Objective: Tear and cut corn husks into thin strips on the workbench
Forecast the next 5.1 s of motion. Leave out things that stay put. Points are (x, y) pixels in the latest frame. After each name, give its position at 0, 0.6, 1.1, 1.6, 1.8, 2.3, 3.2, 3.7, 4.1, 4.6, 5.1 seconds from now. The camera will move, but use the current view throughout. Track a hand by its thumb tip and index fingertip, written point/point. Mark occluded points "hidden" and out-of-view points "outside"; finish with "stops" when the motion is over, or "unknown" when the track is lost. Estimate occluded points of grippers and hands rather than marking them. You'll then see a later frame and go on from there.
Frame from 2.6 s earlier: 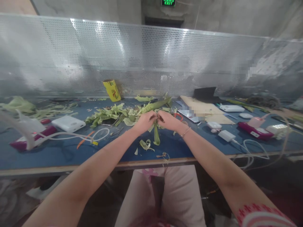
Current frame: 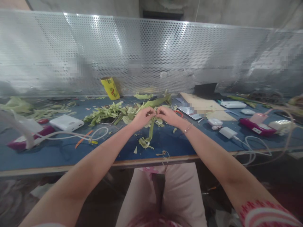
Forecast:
left hand: (155, 114)/(154, 115) (153, 113)/(153, 114) (153, 114)/(153, 115) (154, 115)/(153, 116) (154, 115)/(153, 116) (154, 111)/(153, 113) (153, 111)/(152, 114) (152, 112)/(152, 114) (150, 111)/(150, 116) (147, 111)/(147, 116) (147, 110)/(147, 114)
right hand: (157, 116)/(159, 116) (157, 113)/(158, 114) (157, 114)/(157, 116) (156, 114)/(156, 117) (157, 116)/(157, 118) (159, 114)/(158, 115) (156, 114)/(159, 118) (156, 115)/(158, 117) (156, 116)/(159, 120) stops

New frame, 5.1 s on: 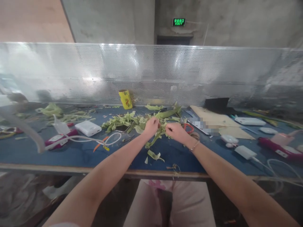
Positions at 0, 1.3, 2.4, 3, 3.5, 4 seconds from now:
bunch of torn husk strips: (120, 121) (120, 121) (128, 110) (131, 112) (117, 121) (113, 112)
left hand: (158, 121)/(158, 124) (158, 122)/(159, 127) (132, 111)/(128, 108) (134, 110)/(130, 109) (124, 118)/(115, 115) (112, 111)/(112, 112)

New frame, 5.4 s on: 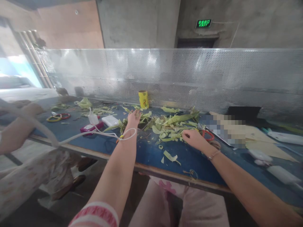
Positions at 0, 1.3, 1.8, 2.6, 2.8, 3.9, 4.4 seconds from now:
bunch of torn husk strips: (134, 113) (123, 105) (130, 106) (133, 105) (135, 104) (141, 114) (142, 115)
left hand: (135, 111)/(134, 110) (126, 107)/(124, 108) (128, 107)/(127, 106) (129, 104)/(131, 103) (132, 103)/(133, 102) (138, 108)/(138, 107) (138, 110)/(139, 107)

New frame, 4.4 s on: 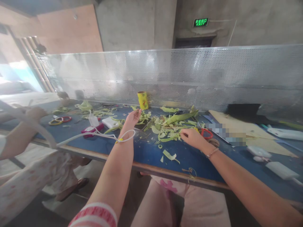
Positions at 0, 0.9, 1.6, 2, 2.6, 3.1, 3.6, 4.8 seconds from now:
long green corn husk leaf: (172, 137) (171, 137) (171, 137) (172, 137) (175, 134) (182, 136) (178, 136) (181, 124)
bunch of torn husk strips: (141, 115) (141, 116) (136, 115) (129, 118) (120, 123) stops
right hand: (182, 135)/(186, 139) (182, 136)/(186, 139) (182, 136)/(185, 139) (183, 135)/(186, 138) (185, 130)/(188, 132) (183, 128)/(186, 132) (182, 128)/(185, 132) (191, 119)/(191, 122)

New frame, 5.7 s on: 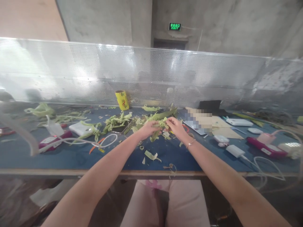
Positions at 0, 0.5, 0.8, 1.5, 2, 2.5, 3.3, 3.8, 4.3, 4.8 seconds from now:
long green corn husk leaf: (161, 124) (161, 125) (161, 127) (160, 129) (159, 124) (158, 120) (153, 118) (151, 117) (152, 121) (153, 121)
red and yellow scissors: (173, 133) (173, 133) (173, 133) (173, 133) (173, 133) (173, 133) (173, 133) (177, 129) (174, 129) (184, 117)
left hand: (163, 128)/(161, 125) (159, 128)/(159, 122) (161, 129)/(161, 125) (163, 126)/(162, 123) (163, 128)/(157, 119) (164, 126)/(162, 126) (157, 120)/(155, 120) (154, 120)/(152, 120) (154, 123)/(154, 122) (155, 123)/(153, 122)
right hand: (167, 120)/(167, 122) (170, 122)/(169, 121) (165, 126)/(162, 123) (166, 124)/(164, 125) (165, 123)/(165, 124) (165, 121)/(166, 119) (184, 128)/(188, 134) (177, 126)/(183, 128) (176, 130)/(178, 128) (182, 120)/(185, 118)

